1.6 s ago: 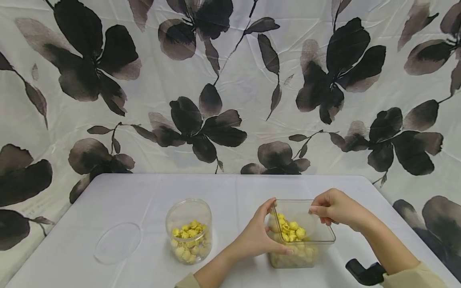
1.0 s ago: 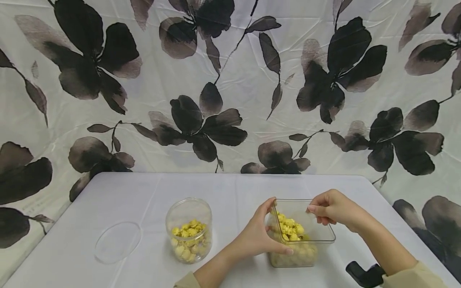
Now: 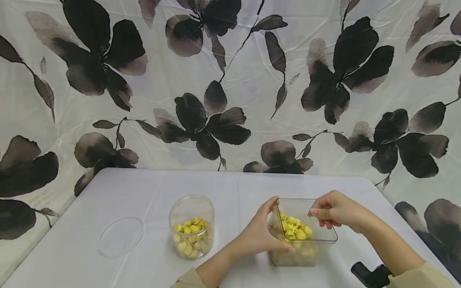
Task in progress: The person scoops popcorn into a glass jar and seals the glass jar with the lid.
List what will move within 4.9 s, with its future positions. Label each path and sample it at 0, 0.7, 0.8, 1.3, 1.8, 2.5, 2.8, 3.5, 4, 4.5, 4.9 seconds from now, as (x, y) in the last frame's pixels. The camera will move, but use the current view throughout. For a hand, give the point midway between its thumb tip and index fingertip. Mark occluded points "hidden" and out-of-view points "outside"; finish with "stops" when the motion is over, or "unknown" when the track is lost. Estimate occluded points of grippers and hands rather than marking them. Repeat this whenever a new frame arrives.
right hand: (302, 213) (304, 217) (305, 216) (309, 222) (314, 215) (314, 209) (313, 210) (315, 211) stops

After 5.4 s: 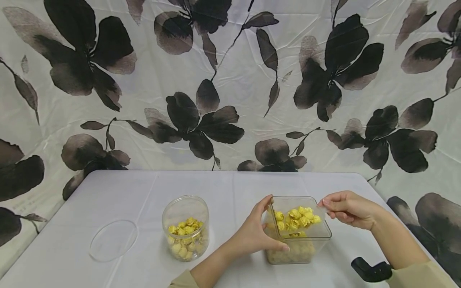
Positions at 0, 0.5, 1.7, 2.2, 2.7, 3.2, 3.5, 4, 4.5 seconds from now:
translucent plastic scoop: (303, 218) (302, 218) (304, 216) (299, 216) (299, 214) (301, 212) (302, 210) (302, 208) (302, 205)
right hand: (312, 205) (311, 207) (313, 204) (309, 205) (311, 203) (313, 201) (314, 200) (315, 198) (315, 196)

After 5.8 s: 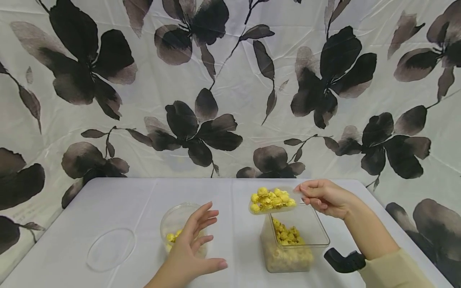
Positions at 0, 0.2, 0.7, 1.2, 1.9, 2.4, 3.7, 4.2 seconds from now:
translucent plastic scoop: (275, 200) (268, 201) (250, 201) (232, 205) (211, 206) (200, 211) (213, 202) (231, 197)
left hand: (212, 227) (194, 228) (160, 219) (166, 222) (171, 224) (173, 226) unknown
right hand: (289, 191) (283, 191) (266, 189) (249, 191) (229, 192) (218, 194) (227, 187) (249, 184)

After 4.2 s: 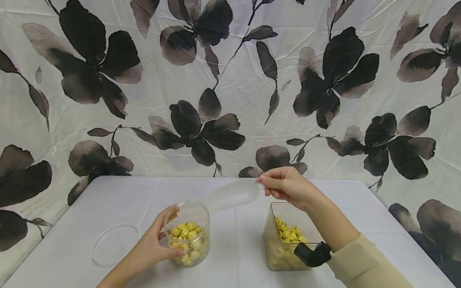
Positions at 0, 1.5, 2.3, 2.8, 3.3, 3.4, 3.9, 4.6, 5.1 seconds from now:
translucent plastic scoop: (234, 194) (284, 193) (307, 197) (312, 202) (310, 209) (308, 212) (301, 222) stops
left hand: (176, 224) (173, 212) (207, 211) (248, 214) (271, 218) (273, 219) stops
right hand: (251, 182) (302, 185) (323, 188) (324, 189) (313, 193) (310, 196) (295, 211) stops

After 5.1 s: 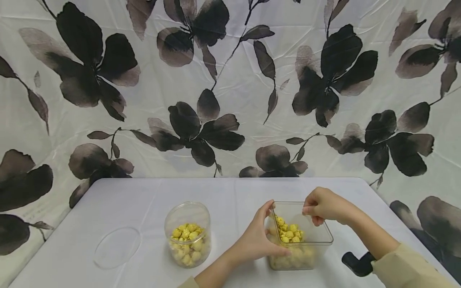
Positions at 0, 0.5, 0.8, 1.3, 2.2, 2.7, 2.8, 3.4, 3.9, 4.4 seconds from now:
translucent plastic scoop: (302, 225) (303, 224) (297, 228) (298, 227) (296, 229) (297, 229) (297, 230) (299, 232) (299, 234) (299, 231)
right hand: (295, 214) (298, 214) (294, 218) (296, 218) (294, 220) (297, 219) (298, 220) (303, 222) (306, 223) (306, 218)

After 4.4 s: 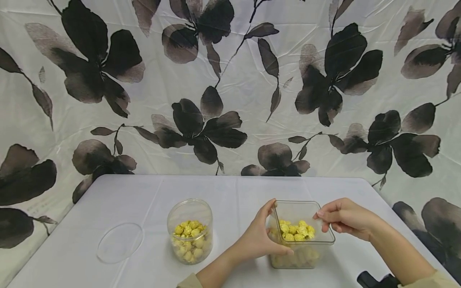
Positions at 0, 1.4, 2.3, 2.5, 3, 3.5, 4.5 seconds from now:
translucent plastic scoop: (300, 229) (300, 221) (302, 224) (303, 225) (303, 223) (303, 220) (304, 216)
right hand: (308, 216) (309, 207) (312, 210) (314, 212) (313, 210) (314, 207) (317, 205)

